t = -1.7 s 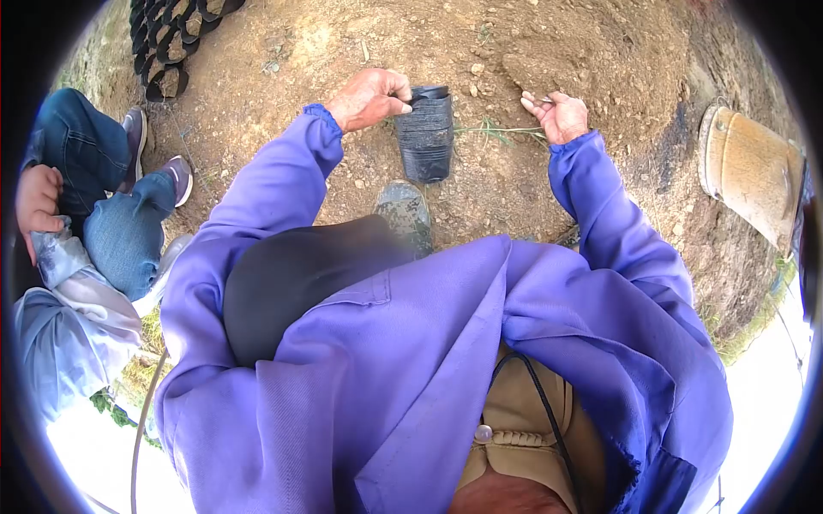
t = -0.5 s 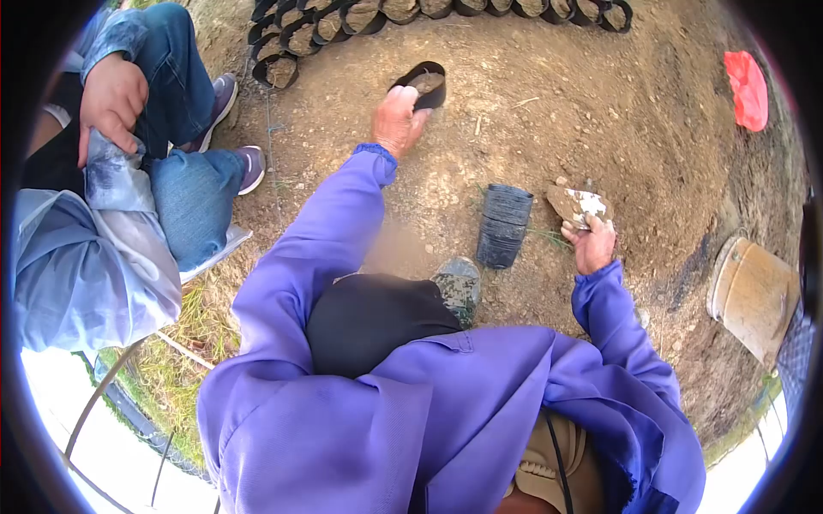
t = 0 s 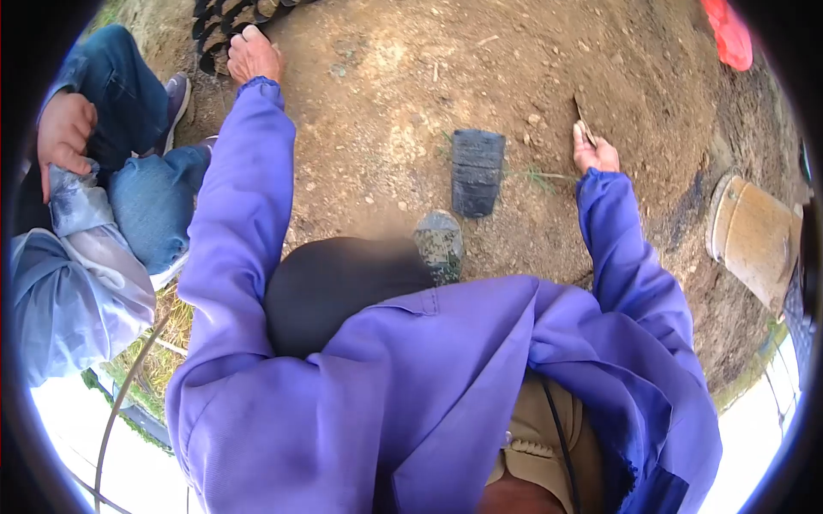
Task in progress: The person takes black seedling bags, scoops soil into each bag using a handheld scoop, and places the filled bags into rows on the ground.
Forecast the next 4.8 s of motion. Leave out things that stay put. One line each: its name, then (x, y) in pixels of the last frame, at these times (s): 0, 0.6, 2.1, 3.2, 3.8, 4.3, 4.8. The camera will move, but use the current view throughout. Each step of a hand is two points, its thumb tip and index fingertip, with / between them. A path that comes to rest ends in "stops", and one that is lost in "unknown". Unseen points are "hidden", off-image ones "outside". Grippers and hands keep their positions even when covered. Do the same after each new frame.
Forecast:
worn white handheld scoop: (583, 120) (584, 118) (565, 172) (557, 73) (567, 146) (592, 123) (597, 132)
black seedling bag: hidden (476, 90) (276, 25) (270, 28) stops
black seedling bag: hidden hidden hidden (477, 58) (407, 27) (305, 10) (302, 6)
left hand: (276, 40)/(254, 34) (466, 111)/(464, 105) (284, 37)/(271, 35) (470, 84)/(476, 82) (410, 51)/(399, 43) (373, 28)/(363, 9) (477, 107)/(471, 100)
right hand: (595, 138)/(586, 128) (595, 127)/(591, 121) (573, 183)/(566, 173) (564, 88)/(565, 55) (580, 156)/(576, 147) (606, 135)/(598, 125) (605, 138)/(603, 130)

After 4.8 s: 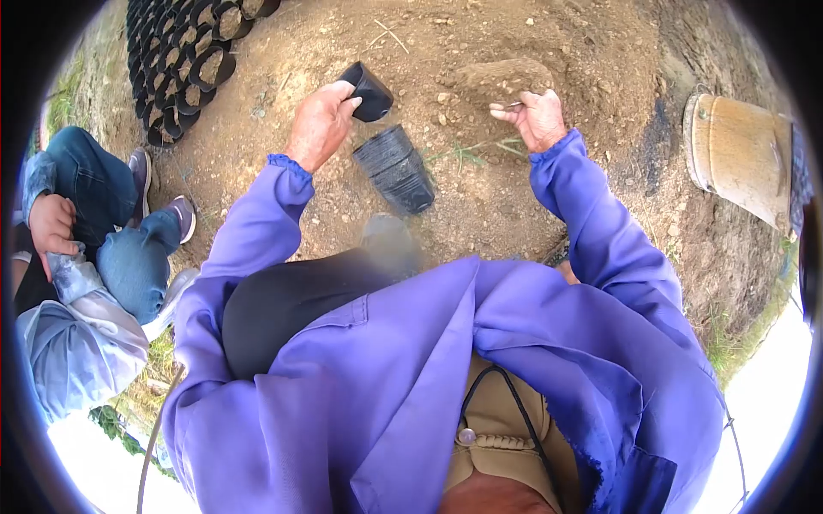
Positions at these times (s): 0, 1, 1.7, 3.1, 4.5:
worn white handheld scoop: (507, 87) (482, 89) (499, 92) (506, 102) (513, 115)
black seedling bag: (366, 91) (271, 34) hidden hidden (235, 43)
left hand: (362, 108)/(355, 104) (272, 52)/(259, 51) unknown
right hand: (517, 90)/(513, 83) (498, 97)/(499, 80) (510, 100)/(507, 80) (513, 106)/(511, 92) (523, 125)/(516, 105)

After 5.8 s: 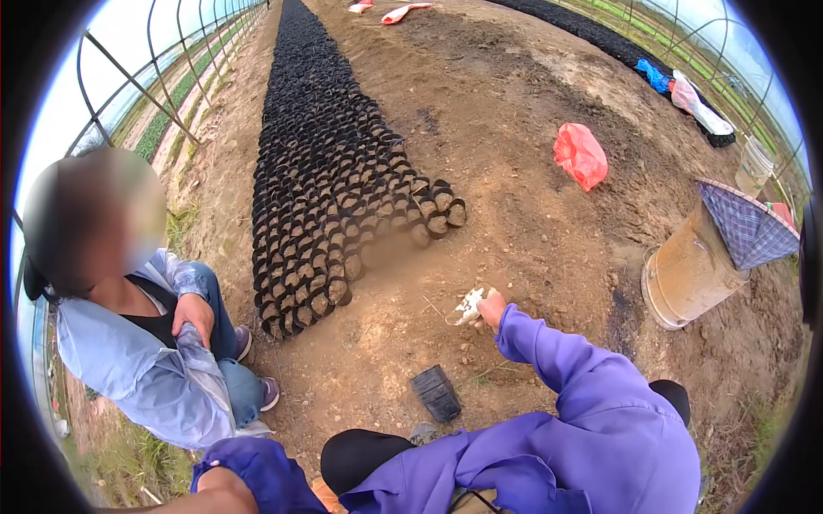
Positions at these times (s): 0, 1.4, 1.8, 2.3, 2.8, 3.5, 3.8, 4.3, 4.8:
worn white handheld scoop: (471, 305) hidden (535, 349) (497, 347) (440, 321) (522, 328) (520, 335) (485, 330) (468, 305)
black seedling bag: hidden hidden hidden (413, 348) (428, 331) (355, 278) stops

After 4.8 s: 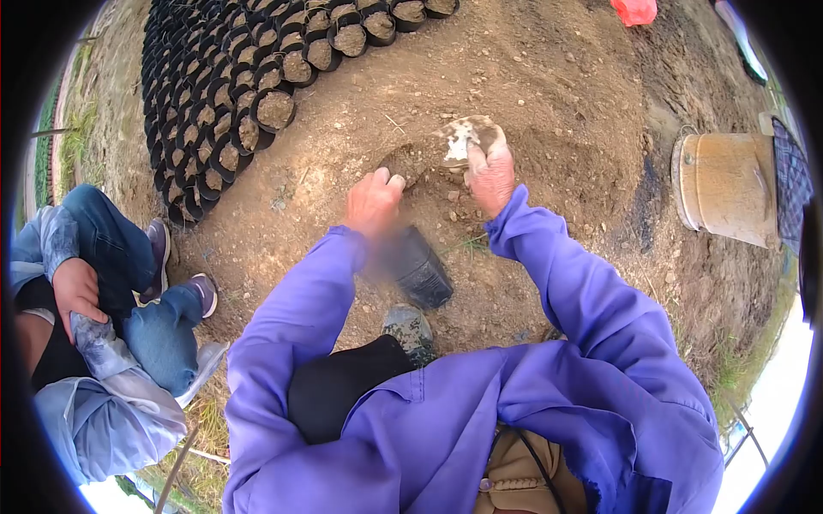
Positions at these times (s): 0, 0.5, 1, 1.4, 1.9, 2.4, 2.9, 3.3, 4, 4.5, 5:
worn white handheld scoop: (468, 139) (524, 182) (539, 169) (495, 156) (489, 141) (537, 154) (535, 152) (483, 134) (541, 204) (555, 171) (516, 151)
black seedling bag: (401, 167) (300, 86) (300, 87) (300, 87) (300, 87) (300, 87) (300, 87) (300, 87) (300, 87) hidden hidden
black seedling bag: hidden hidden hidden (405, 153) (408, 149) (331, 67) stops
black seedling bag: hidden hidden hidden hidden hidden hidden (390, 217) (419, 149) (395, 76) (357, 56) (357, 56)
left hand: (394, 196)/(393, 191) (318, 103)/(305, 100) (395, 254)/(397, 245) (393, 184)/(398, 178) (397, 171)/(395, 162) (347, 92)/(332, 79) (394, 228)/(386, 224) (403, 178)/(408, 167) (401, 99)/(394, 88) (384, 202)/(383, 180) (403, 169)/(403, 161)
right hand: (472, 148)/(471, 128) (537, 190)/(530, 184) (551, 177)/(554, 168) (499, 157)/(500, 131) (503, 148)/(498, 135) (549, 162)/(544, 155) (551, 161)/(558, 151) (490, 143)/(482, 114) (557, 208)/(550, 200) (572, 172)/(571, 168) (524, 154)/(524, 140)

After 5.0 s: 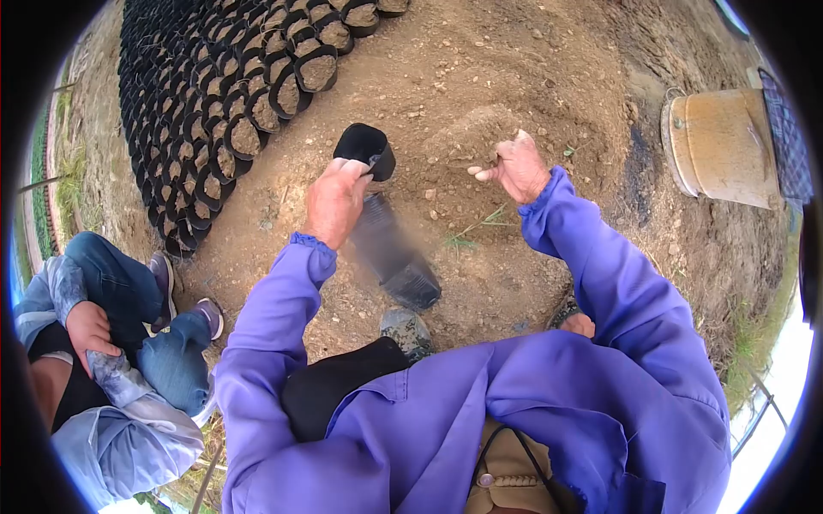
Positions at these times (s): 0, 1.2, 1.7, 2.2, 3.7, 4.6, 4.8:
worn white handheld scoop: (484, 141) (515, 140) (495, 138) (421, 115) (522, 173) (507, 149) (486, 128)
black seedling bag: (365, 152) (349, 50) stops
black seedling bag: hidden hidden (348, 162) (388, 136) (387, 65) (376, 30) (376, 30)
black seedling bag: hidden hidden hidden hidden (421, 169) (413, 161) (386, 131)
left hand: (367, 178)/(366, 170) (360, 76)/(348, 62) (358, 186)/(355, 180) (376, 172)/(380, 167) (393, 101)/(393, 89) (405, 167)/(403, 167) (380, 168)/(384, 161)
right hand: (491, 143)/(491, 128) (527, 139)/(526, 135) (506, 143)/(508, 129) (434, 118)/(427, 99) (537, 175)/(534, 169) (523, 152)/(515, 149) (493, 135)/(484, 130)

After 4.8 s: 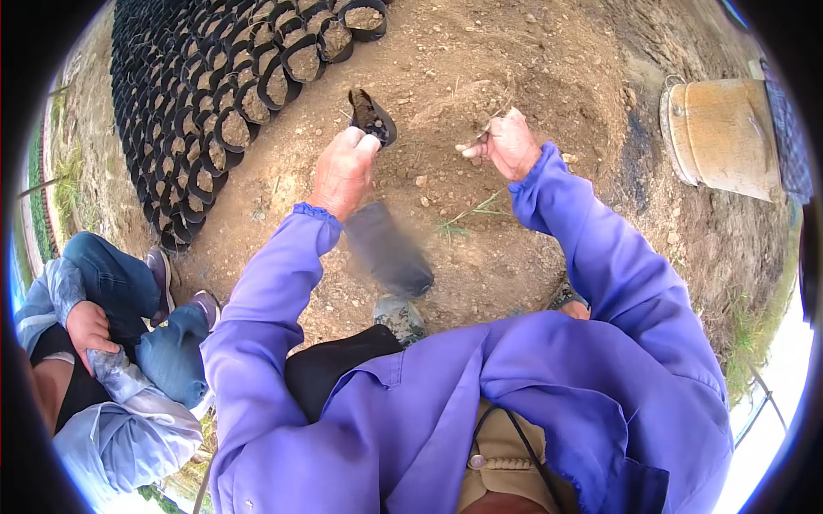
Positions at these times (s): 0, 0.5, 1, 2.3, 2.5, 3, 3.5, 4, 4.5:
worn white handheld scoop: (476, 113) (415, 99) (454, 120) (635, 80) (607, 62) (592, 34) (602, 107) (509, 175) (452, 156)
stack of black seedling bags: (390, 251) (390, 251) (390, 251) (390, 251) (390, 251) (398, 258) (399, 258) (408, 266) (392, 272)
black seedling bag: (372, 118) (369, 132) (371, 130) (388, 5) (388, 5) (388, 5) (388, 5) hidden hidden
black seedling bag: hidden hidden hidden hidden hidden hidden hidden (379, 237) (352, 195)
left hand: (367, 156)/(371, 149) (359, 164)/(359, 159) (371, 158)/(365, 155) (415, 53)/(398, 34) (372, 203)/(365, 191) (379, 261)/(386, 254) (379, 259)/(385, 250) (370, 253)/(366, 259) (351, 222)/(354, 217)
right hand: (483, 120)/(474, 115) (426, 105)/(423, 80) (466, 121)/(463, 99) (640, 79)/(638, 73) (604, 70)/(597, 62) (588, 39)/(588, 34) (607, 108)/(601, 99) (533, 176)/(527, 173) (456, 165)/(448, 139)

